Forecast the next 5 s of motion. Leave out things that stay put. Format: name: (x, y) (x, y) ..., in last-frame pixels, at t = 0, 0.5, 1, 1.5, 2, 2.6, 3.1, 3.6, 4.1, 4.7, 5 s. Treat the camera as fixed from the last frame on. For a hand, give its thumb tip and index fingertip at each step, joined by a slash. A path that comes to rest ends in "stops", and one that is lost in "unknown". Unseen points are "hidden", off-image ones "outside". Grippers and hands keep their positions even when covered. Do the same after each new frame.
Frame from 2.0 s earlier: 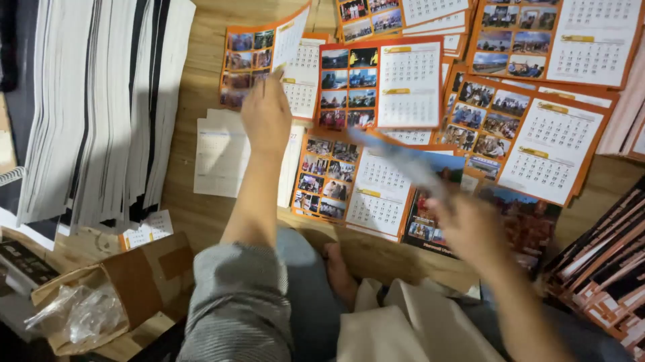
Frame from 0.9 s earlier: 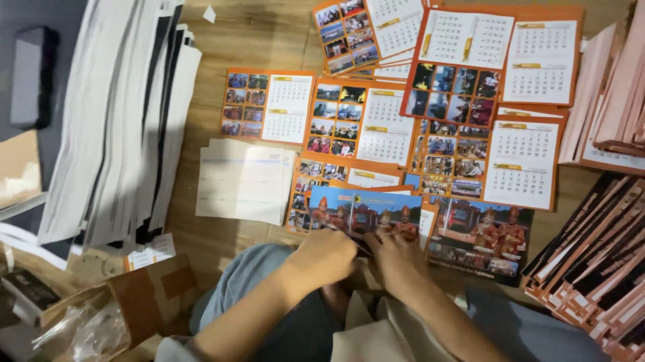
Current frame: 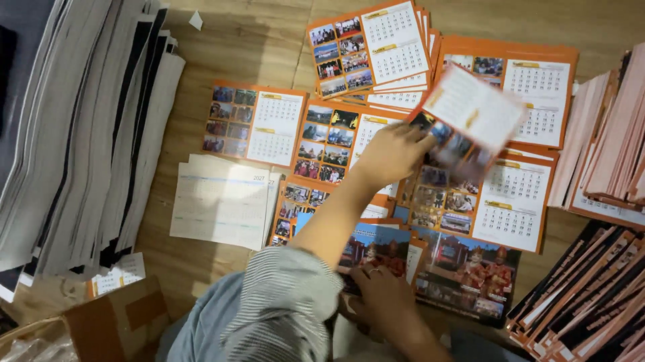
bundle of calendar pages with blue photo cover: (368, 251) (348, 257) (349, 254) (421, 224) (518, 185) (508, 191) (512, 189) (506, 191) (482, 198) (366, 289) (363, 303)
red-bordered calendar page: (464, 121) (364, 186) (277, 40) (286, 70) (354, 153) stops
orange calendar page with photos: (254, 125) (254, 125) (254, 125) (254, 125) (254, 125) (252, 124) (254, 122) (255, 133) (321, 259) hidden hidden
left hand: (416, 157)/(430, 144) (303, 169)/(316, 170) (200, 65)/(183, 34) (207, 96)/(199, 87) (250, 166)/(256, 125) (238, 156)/(245, 154) (232, 148)/(235, 156) (231, 159)/(242, 153) (317, 292)/(319, 292) (322, 304)/(323, 304) (336, 325)/(337, 321)
right hand: (355, 298)/(350, 273) (351, 300)/(344, 268) (370, 293)/(337, 262) (430, 267)/(433, 237) (508, 238)/(543, 229) (496, 239)/(527, 228) (491, 237)/(517, 229) (491, 235)/(518, 224) (477, 249)/(482, 263) (389, 322)/(376, 301) (374, 335)/(368, 309)

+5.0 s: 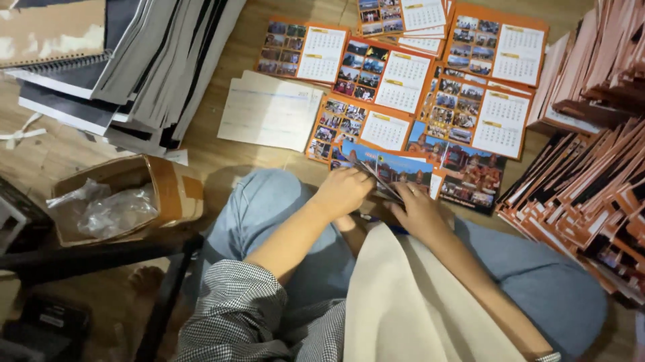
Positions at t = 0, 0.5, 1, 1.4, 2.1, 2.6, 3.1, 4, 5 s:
bundle of calendar pages with blue photo cover: (388, 173) (382, 180) (398, 167) (439, 143) (377, 185) (396, 184) (396, 196) outside (628, 344)
white year planner sheet: (267, 114) (267, 114) (265, 111) (377, 172) hidden hidden hidden hidden hidden
left hand: (366, 189)/(366, 187) (257, 150)/(262, 129) (253, 134)/(255, 130) (373, 199)/(369, 191) (348, 167)/(346, 162) (354, 174)/(352, 146) (355, 184)/(352, 157) (368, 181)/(369, 176) (393, 186)/(405, 159)
right hand: (393, 203)/(390, 183) (393, 210)/(388, 198) (419, 198)/(427, 192) (449, 181)/(454, 177) (397, 201)/(413, 177) (434, 201)/(451, 186) (428, 212)/(433, 197) outside (611, 354)/outside

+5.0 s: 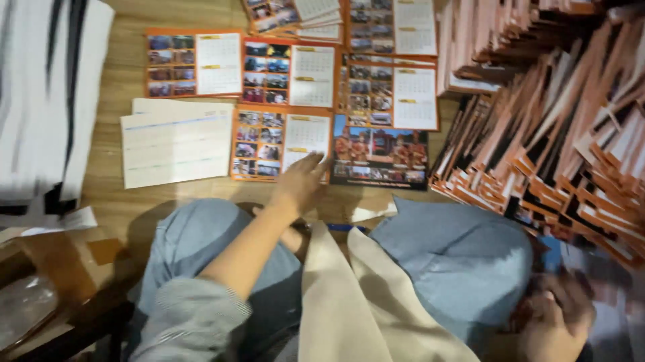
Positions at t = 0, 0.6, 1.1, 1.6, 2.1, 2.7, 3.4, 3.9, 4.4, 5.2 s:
bundle of calendar pages with blue photo cover: (380, 154) (380, 154) (389, 146) (398, 136) (417, 67) (386, 118) (389, 107) (346, 139) (330, 156) (282, 148)
orange calendar page with photos: (390, 93) (390, 93) (390, 93) (390, 93) (392, 88) (395, 84) outside hidden hidden hidden
left hand: (325, 189)/(329, 160) (342, 190)/(350, 184) (348, 177)/(355, 165) (365, 129)/(369, 124) (345, 125)/(363, 104) (373, 44)/(374, 28) (340, 3)/outside (313, 173)/(311, 170) (270, 168)/(276, 141) (257, 174)/(257, 165)
right hand: (543, 295)/(574, 285) (366, 185)/(373, 150) (369, 196)/(367, 159) (394, 167)/(389, 169) (431, 119)/(444, 72) (376, 142)/(369, 133) (382, 134)/(380, 128) (353, 167)/(333, 146) (335, 181)/(328, 169) (284, 187)/(289, 166)

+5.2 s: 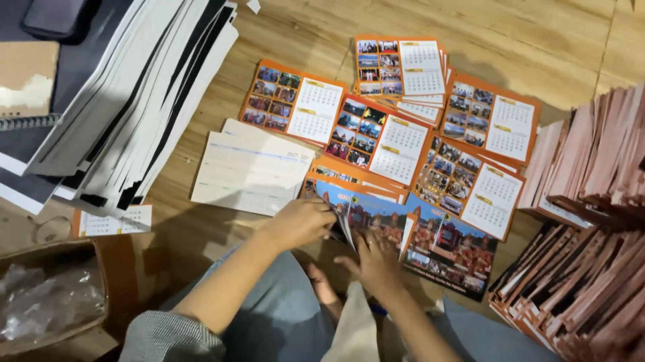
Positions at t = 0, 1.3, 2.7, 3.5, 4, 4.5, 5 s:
bundle of calendar pages with blue photo cover: (358, 216) (411, 177) (417, 212) (423, 212) (428, 212) (403, 230) (398, 247)
orange calendar page with photos: (292, 103) (292, 103) (292, 103) (293, 107) (313, 112) (370, 249) hidden
left hand: (325, 233)/(328, 225) (389, 99)/(395, 91) (347, 164)/(357, 158) (320, 153)/(321, 143) (333, 150)/(339, 150) (372, 263)/(378, 245) (361, 260)/(369, 249)
right hand: (345, 253)/(355, 233) (423, 215)/(428, 208) (407, 252)/(404, 220) (410, 248)/(408, 222) (426, 245)/(426, 221) (404, 256)/(392, 238) (378, 281)/(387, 260)

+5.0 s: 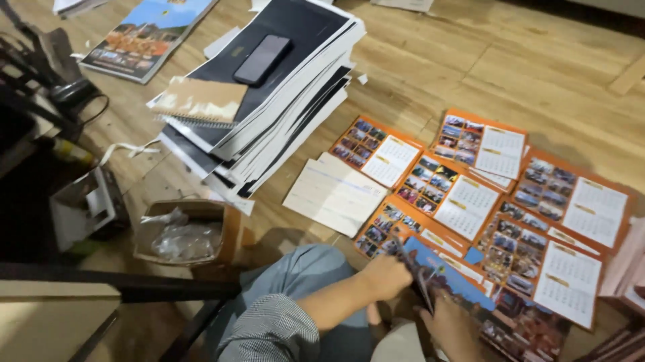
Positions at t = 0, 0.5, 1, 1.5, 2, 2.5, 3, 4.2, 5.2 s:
bundle of calendar pages with blue photo cover: (443, 280) (440, 278) (438, 278) (444, 285) (441, 289) (505, 278) (453, 272) (475, 265) (453, 281)
white year planner sheet: (331, 198) (331, 198) (329, 195) (334, 192) (332, 195) (395, 237) (408, 262) (420, 270) hidden
left hand: (405, 278)/(415, 271) (354, 232)/(349, 212) (351, 226)/(356, 227) (351, 227)/(345, 210) (365, 224)/(344, 197) (397, 264)/(405, 256) (373, 257)/(368, 231) (387, 251)/(390, 234) (405, 260)/(382, 257)
right hand: (418, 309)/(431, 294) (420, 308)/(421, 291) (419, 307)/(424, 293) (433, 314)/(430, 296) (433, 326)/(427, 302) (488, 318)/(498, 342) (449, 295)/(457, 294) (471, 304)/(463, 326) (499, 310)/(525, 314)

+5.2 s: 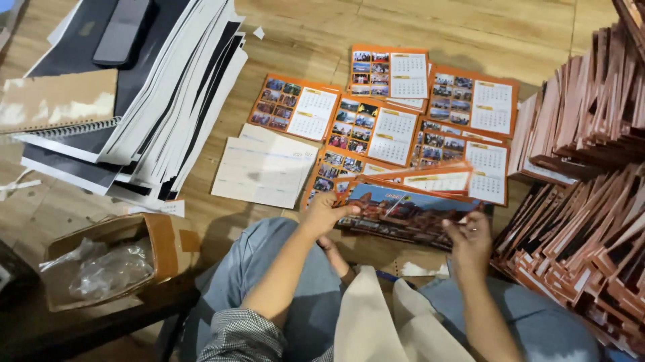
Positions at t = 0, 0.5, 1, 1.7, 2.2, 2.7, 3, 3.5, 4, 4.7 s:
bundle of calendar pages with blue photo cover: (405, 211) (395, 208) (390, 216) (423, 257) outside hidden hidden hidden hidden hidden
blue photo calendar cover: (461, 221) (461, 221) (461, 221) (461, 221) (461, 221) (461, 221) (461, 221) (461, 221) (464, 219) (484, 213)
left hand: (359, 208)/(337, 213) (358, 204)/(347, 179) (360, 208)/(338, 168) (354, 208)/(349, 191) (354, 217)/(356, 205) (353, 222)/(352, 212) (326, 199)/(321, 189) (287, 192)/(267, 181) (302, 192)/(289, 169) (407, 164)/(402, 142)
right hand: (449, 222)/(469, 217) (422, 226)/(447, 211) (418, 234)/(443, 211) (497, 295)/(501, 289) outside unknown

